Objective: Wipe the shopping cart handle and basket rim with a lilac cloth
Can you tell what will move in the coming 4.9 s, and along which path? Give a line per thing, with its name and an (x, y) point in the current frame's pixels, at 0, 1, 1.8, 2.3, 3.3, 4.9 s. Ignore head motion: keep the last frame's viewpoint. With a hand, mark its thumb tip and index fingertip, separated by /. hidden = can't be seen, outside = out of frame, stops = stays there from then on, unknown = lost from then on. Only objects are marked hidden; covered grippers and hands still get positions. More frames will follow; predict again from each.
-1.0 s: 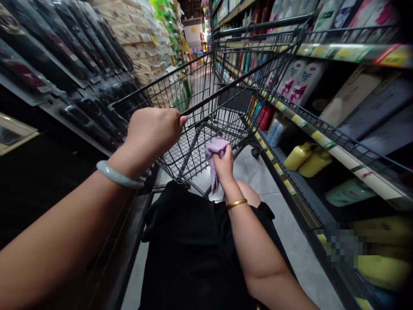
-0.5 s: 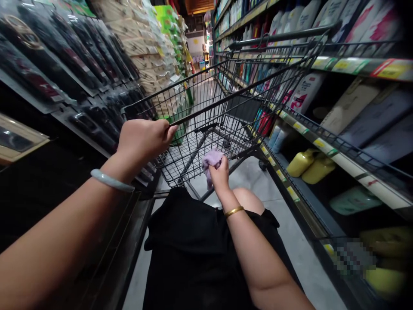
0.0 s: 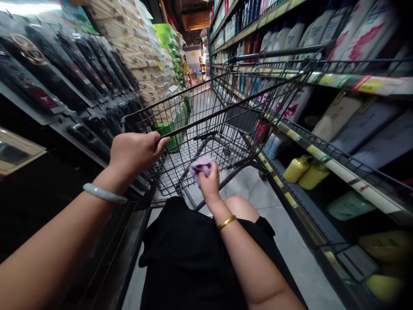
black wire shopping cart: (203, 129) (212, 109) (211, 114) (216, 110) (222, 123) (224, 124)
lilac cloth: (201, 166) (210, 124) (206, 128) (212, 125) (223, 148) (262, 132)
left hand: (167, 140)/(154, 146) (194, 114)/(180, 130) (179, 116)/(169, 133) (197, 105)/(192, 106) (245, 96)/(225, 124) (229, 98)/(211, 121)
right hand: (201, 174)/(204, 164) (218, 130)/(221, 119) (215, 131)/(217, 120) (214, 129)/(215, 118) (225, 133)/(225, 129) (266, 136)/(265, 129)

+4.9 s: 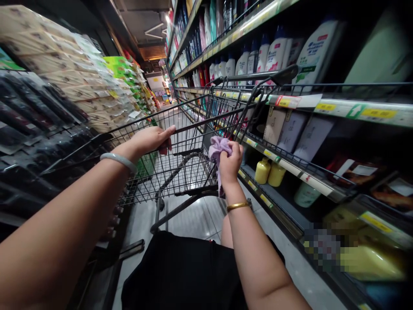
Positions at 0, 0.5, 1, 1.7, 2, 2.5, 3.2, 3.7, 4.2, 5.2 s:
black wire shopping cart: (181, 151) (171, 149) (166, 157) (176, 152) (174, 154) (164, 151) (152, 153) (146, 155) (142, 162) (139, 165)
lilac cloth: (218, 151) (177, 176) (167, 181) (196, 178) (200, 163) (213, 155) (249, 102) (275, 93) (223, 139) (206, 159)
left hand: (178, 128)/(169, 149) (175, 129)/(165, 151) (174, 128)/(164, 151) (172, 129)/(161, 148) (191, 125)/(182, 130) (212, 117)/(199, 129) (193, 121)/(188, 138) (190, 120)/(187, 138) (187, 121)/(188, 138) (180, 124)/(183, 140)
right hand: (223, 154)/(220, 148) (184, 179)/(175, 177) (175, 188)/(167, 188) (203, 172)/(195, 170) (210, 167)/(202, 167) (225, 153)/(217, 149) (259, 115)/(251, 101) (283, 104)/(276, 97) (238, 143)/(228, 143) unknown

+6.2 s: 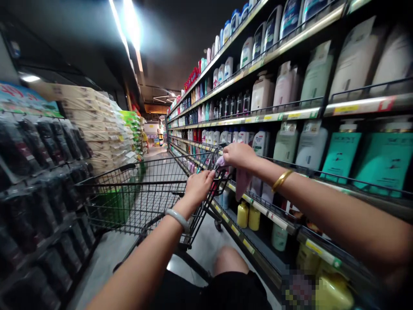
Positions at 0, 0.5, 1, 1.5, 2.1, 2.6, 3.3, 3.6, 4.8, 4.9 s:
black wire shopping cart: (161, 196) (158, 200) (164, 201) (168, 199) (179, 192) (167, 204) (166, 205) (170, 203) (165, 208) (165, 206)
lilac cloth: (232, 170) (226, 146) (212, 171) (208, 155) (195, 158) (169, 166) (147, 172) (175, 166) (137, 171) (145, 171)
left hand: (211, 172)/(208, 180) (201, 183)/(197, 198) (180, 185)/(181, 198) (201, 179)/(195, 169) (167, 177)/(162, 191) (143, 177)/(144, 190) (138, 177)/(134, 187) (149, 172)/(140, 181) (134, 174)/(125, 184) (132, 175)/(123, 185)
right hand: (226, 155)/(226, 158) (227, 130)/(226, 129) (214, 172)/(214, 170) (209, 162)/(211, 162) (188, 166)/(192, 167) (172, 167)/(174, 168) (141, 173)/(155, 168) (173, 160)/(177, 160) (142, 168)/(149, 168) (144, 169)/(150, 168)

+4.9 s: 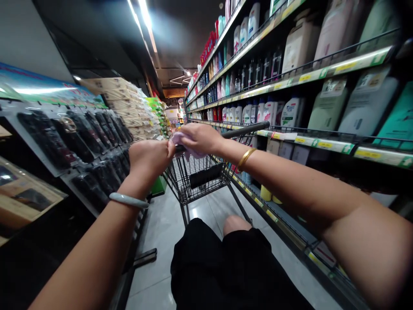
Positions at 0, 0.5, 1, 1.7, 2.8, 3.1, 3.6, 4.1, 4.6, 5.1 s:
black wire shopping cart: (199, 169) (193, 170) (188, 172) (186, 172) (188, 170) (187, 170) (183, 171) (183, 173) (186, 174) (186, 171)
lilac cloth: (180, 139) (207, 138) (213, 141) (210, 138) (222, 136) (230, 135) (224, 137) (230, 133) (229, 138) (227, 127)
left hand: (172, 142)/(165, 152) (161, 144)/(156, 155) (154, 144)/(151, 155) (185, 134)/(179, 142) (171, 138)/(163, 146) (167, 139)/(158, 148) (154, 142)/(147, 153) (144, 145)/(134, 155) (144, 145)/(135, 154) (140, 143)/(136, 157)
right hand: (180, 137)/(183, 138) (199, 133)/(202, 134) (195, 134)/(202, 136) (201, 131)/(205, 132) (217, 129)/(223, 131) (220, 128)/(226, 131) (217, 130)/(220, 133) (220, 126)/(224, 132) (222, 131)/(223, 134) (221, 118)/(222, 123)

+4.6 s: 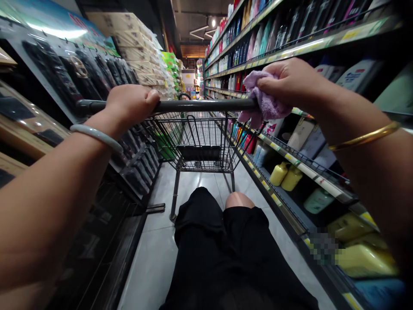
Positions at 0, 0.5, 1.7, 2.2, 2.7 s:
black wire shopping cart: (199, 139) (199, 137) (219, 124) (226, 115) hidden
lilac cloth: (263, 98) (266, 80) (253, 109) (248, 130) (247, 133)
left hand: (154, 94)/(145, 106) (150, 91)/(146, 109) (214, 86)/(204, 111) (203, 89)/(204, 106) unknown
right hand: (257, 86)/(257, 92) (263, 62)/(261, 72) (267, 99)/(258, 102) (257, 122)/(250, 122) (255, 123)/(252, 120)

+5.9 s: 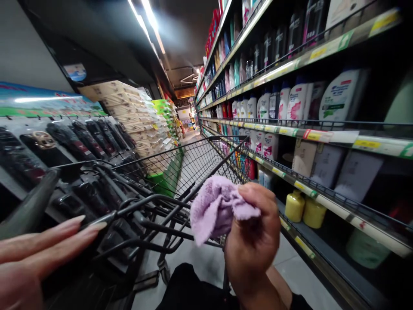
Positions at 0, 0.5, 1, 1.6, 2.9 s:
black wire shopping cart: hidden hidden (136, 216) (133, 216) (146, 208)
lilac cloth: (216, 208) (183, 201) (168, 198) (147, 193) (147, 183)
right hand: (233, 203)/(230, 192) (167, 181)/(175, 192) (149, 176)/(163, 186) (112, 172)/(124, 182) (121, 177)/(135, 182)

